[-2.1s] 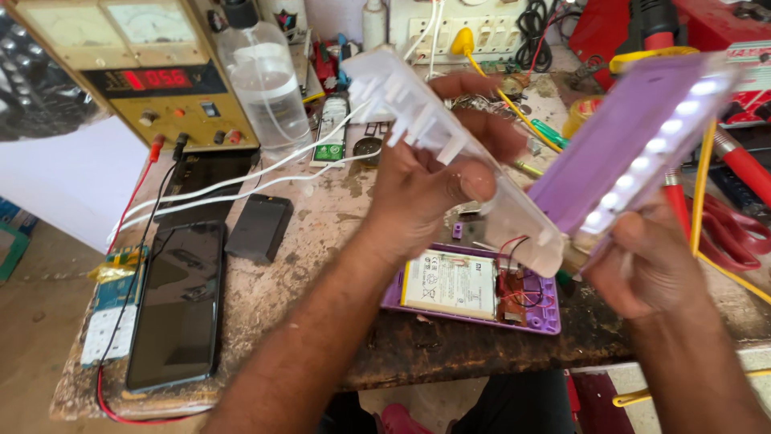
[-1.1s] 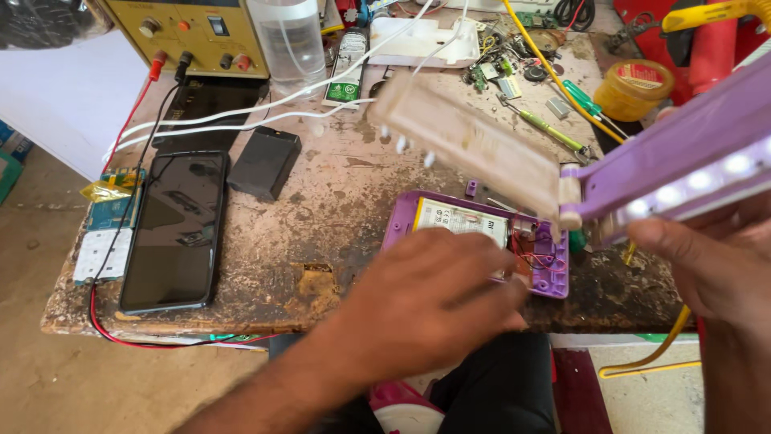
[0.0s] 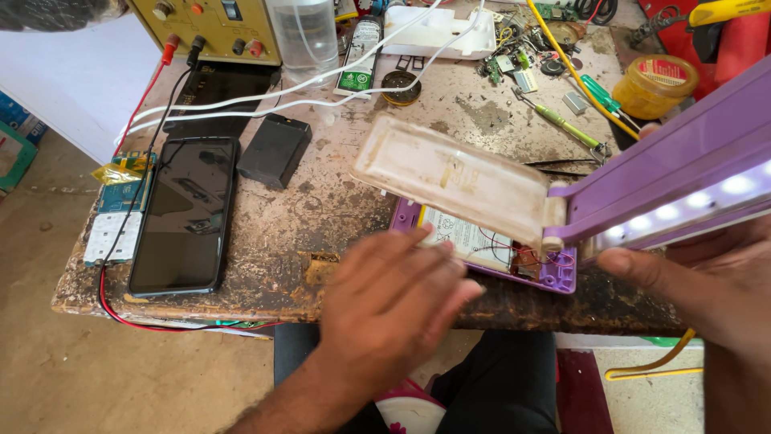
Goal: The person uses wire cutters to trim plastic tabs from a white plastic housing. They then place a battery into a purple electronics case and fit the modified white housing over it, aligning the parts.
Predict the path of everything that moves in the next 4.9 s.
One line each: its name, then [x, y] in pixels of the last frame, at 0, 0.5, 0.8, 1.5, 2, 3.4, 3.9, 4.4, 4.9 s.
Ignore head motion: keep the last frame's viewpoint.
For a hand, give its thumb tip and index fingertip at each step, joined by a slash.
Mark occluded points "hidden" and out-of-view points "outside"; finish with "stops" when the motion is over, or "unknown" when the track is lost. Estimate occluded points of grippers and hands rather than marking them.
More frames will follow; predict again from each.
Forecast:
folding purple LED lamp with white housing: [590, 205] [599, 231] [598, 232] [603, 226] [666, 186] [398, 147] [386, 170] [385, 173] [380, 174]
purple case with battery: [484, 247] [484, 247] [484, 247] [484, 247] [484, 247] [484, 247] [465, 267] [461, 267] [455, 268]
left hand: [478, 295]/[459, 263] [441, 289]/[414, 139] [431, 269]/[427, 147] [387, 159]/[384, 108] [608, 340]/[606, 214] [404, 189]/[386, 66] [397, 246]/[382, 114] [397, 250]/[384, 132] [392, 235]/[390, 165]
right hand: [610, 253]/[659, 145] [627, 271]/[650, 170] [628, 277]/[660, 171] [635, 272]/[681, 171] [718, 264]/[694, 211] [545, 289]/[550, 221] [537, 283]/[539, 223] [533, 282]/[533, 234] [521, 291]/[527, 232]

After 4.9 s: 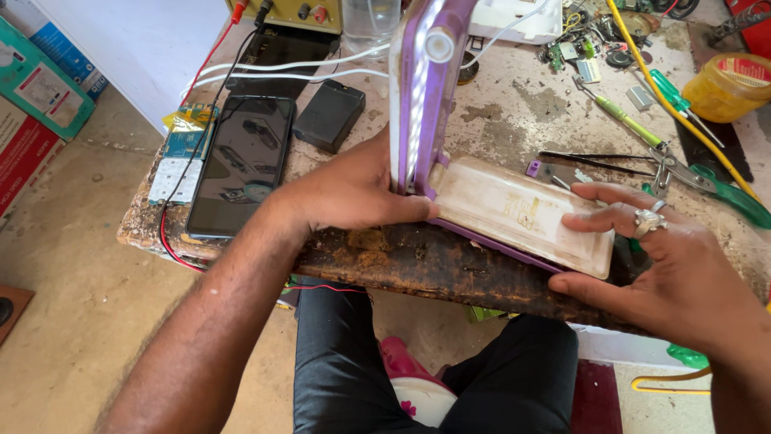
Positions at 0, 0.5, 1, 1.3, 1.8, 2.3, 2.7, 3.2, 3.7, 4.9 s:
folding purple LED lamp with white housing: [428, 151] [429, 147] [425, 144] [425, 138] [605, 3] outside outside [649, 22] [667, 35] [678, 54]
purple case with battery: [500, 247] [508, 254] [485, 245] [488, 245] [530, 141] [513, 81] [492, 72] [530, 82] [546, 77] [561, 81]
left hand: [435, 212]/[438, 143] [452, 216]/[431, 131] [452, 214]/[395, 107] [446, 212]/[358, 129] [596, 161]/[554, 123] [561, 85]/[545, 37] [549, 86]/[529, 49] [562, 119]/[525, 32] [563, 128]/[535, 57] [591, 141]/[550, 57]
right hand: [559, 285]/[573, 225] [541, 298]/[577, 224] [509, 273]/[574, 236] [511, 269]/[583, 244] [545, 211]/[584, 201] [590, 128]/[612, 73] [549, 159]/[577, 97] [594, 77]/[623, 17] [581, 86]/outside [628, 59]/outside

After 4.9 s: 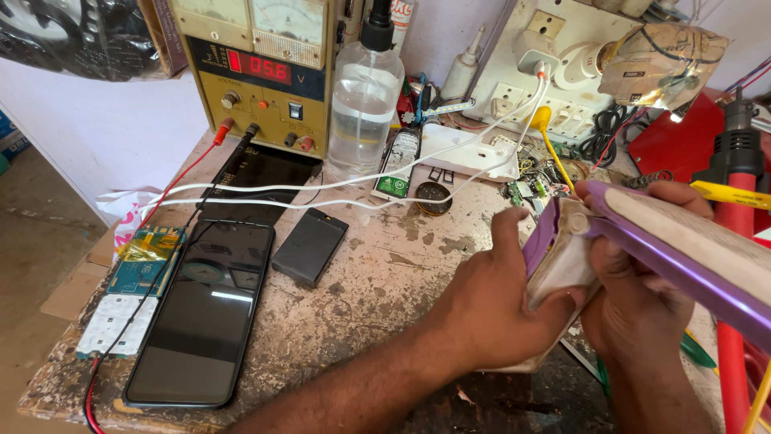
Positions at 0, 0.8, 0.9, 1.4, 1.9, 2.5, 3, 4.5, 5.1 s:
folding purple LED lamp with white housing: [638, 235] [690, 244] [694, 242] [697, 256] [689, 279] [690, 299] [680, 320] [697, 288] [689, 278]
purple case with battery: [540, 241] [565, 268] [570, 264] [552, 264] [525, 267] [523, 270] [543, 283] [542, 267] [521, 264]
left hand: [571, 298]/[523, 210] [562, 301]/[568, 197] [574, 316]/[565, 196] [570, 332]/[559, 203] [541, 332]/[544, 211] [524, 328]/[548, 223] [525, 314]/[582, 214] [539, 326]/[568, 207] [545, 330]/[556, 210]
right hand: [600, 237]/[658, 196] [579, 289]/[620, 186] [594, 294]/[616, 185] [598, 316]/[613, 198] [557, 339]/[583, 211] [615, 327]/[584, 218] [560, 334]/[590, 236] [605, 338]/[614, 224] [590, 319]/[596, 229]

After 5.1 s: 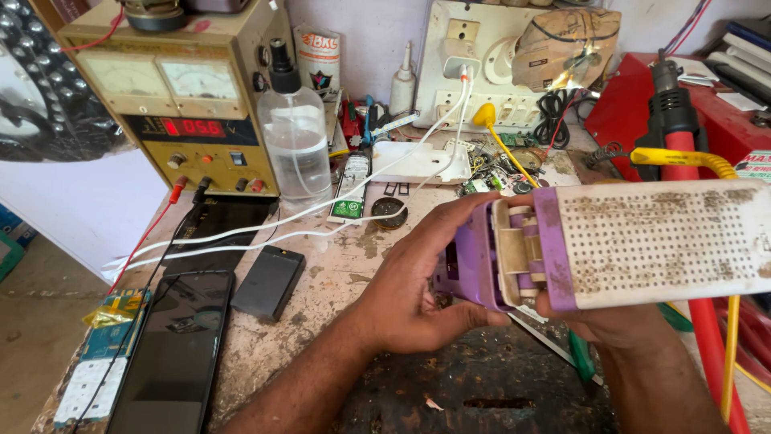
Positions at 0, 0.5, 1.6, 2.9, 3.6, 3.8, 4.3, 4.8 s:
folding purple LED lamp with white housing: [626, 245] [617, 240] [499, 110] [390, 104] [405, 102] [395, 98] [325, 94] [307, 101]
purple case with battery: [470, 260] [462, 258] [436, 250] [406, 239] [414, 239] [402, 243] [355, 223] [373, 227]
small purple switch cap: hidden hidden hidden hidden hidden hidden [478, 297] [475, 262]
left hand: [498, 323]/[485, 202] [496, 323]/[477, 197] [451, 238]/[431, 191] [412, 195]/[369, 171] [402, 207]/[379, 178] [387, 188]/[368, 178] [324, 164]/[319, 161] [354, 170]/[317, 154]
right hand: [547, 303]/[542, 211] [529, 296]/[523, 219] [445, 276]/[438, 226] [420, 303]/[424, 237] [420, 297]/[429, 238] [406, 343]/[419, 240] [493, 284]/[498, 269] [476, 275]/[471, 255]

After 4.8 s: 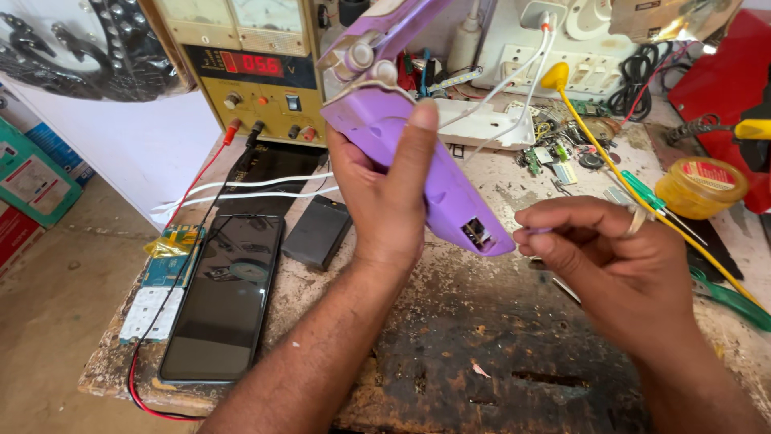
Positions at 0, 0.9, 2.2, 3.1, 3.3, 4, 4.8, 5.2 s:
folding purple LED lamp with white housing: [379, 34] [422, 57] [442, 70] [461, 84] [453, 84] [434, 72] [449, 74] [408, 46]
purple case with battery: [434, 181] [437, 167] [438, 194] [449, 211] [442, 204] [430, 194] [439, 196] [452, 177]
small purple switch cap: [538, 230] [526, 228] hidden hidden hidden hidden hidden [541, 212]
left hand: [423, 115]/[381, 98] [537, 183]/[411, 122] [544, 195]/[400, 132] [550, 213]/[405, 139] [547, 206]/[401, 133] [531, 189]/[396, 132] [536, 193]/[407, 132] [447, 128]/[393, 113]
right hand: [538, 243]/[534, 222] [531, 245]/[545, 225] [534, 244]/[541, 232] [542, 242]/[554, 240] [540, 246]/[551, 239] [536, 243]/[543, 234] [533, 242]/[539, 237] [545, 233]/[551, 204]

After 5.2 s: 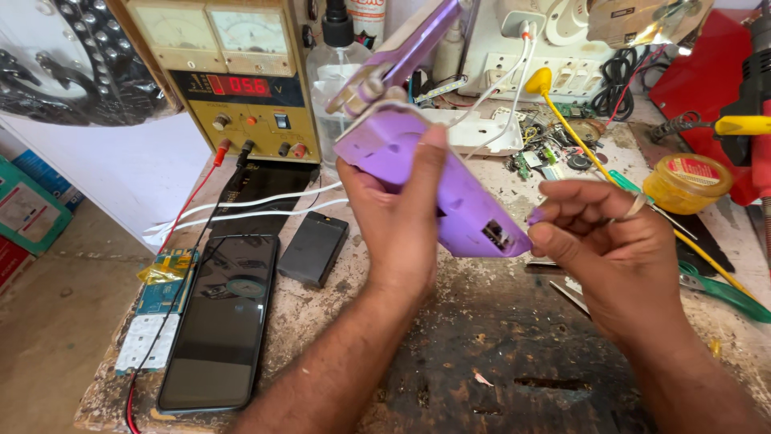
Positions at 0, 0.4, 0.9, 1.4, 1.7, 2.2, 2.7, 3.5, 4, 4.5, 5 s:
folding purple LED lamp with white housing: [395, 60] [353, 50] [368, 50] [385, 49] [394, 35] [389, 32] [407, 41] [387, 32] [415, 41] [406, 47] [451, 102]
purple case with battery: [446, 187] [424, 190] [440, 188] [443, 171] [450, 162] [445, 159] [456, 165] [446, 155] [469, 170] [476, 168] [485, 242]
small purple switch cap: [536, 216] hidden hidden hidden hidden hidden [551, 219] [537, 221] [547, 217] [566, 215] [570, 222]
left hand: [439, 139]/[384, 126] [399, 142]/[362, 129] [420, 156]/[374, 131] [504, 196]/[405, 130] [511, 214]/[407, 128] [498, 210]/[380, 130] [518, 217]/[372, 136] [508, 211]/[362, 129] [523, 224]/[367, 136] [534, 221]/[378, 139] [547, 245]/[543, 207]
right hand: [541, 236]/[545, 208] [489, 272]/[510, 237] [500, 253]/[519, 241] [523, 234]/[540, 224] [530, 230]/[548, 222] [519, 237]/[539, 213] [544, 233]/[567, 208] [547, 223]/[562, 209] [552, 231]/[565, 210] [570, 232]/[585, 211] [573, 236]/[590, 226]

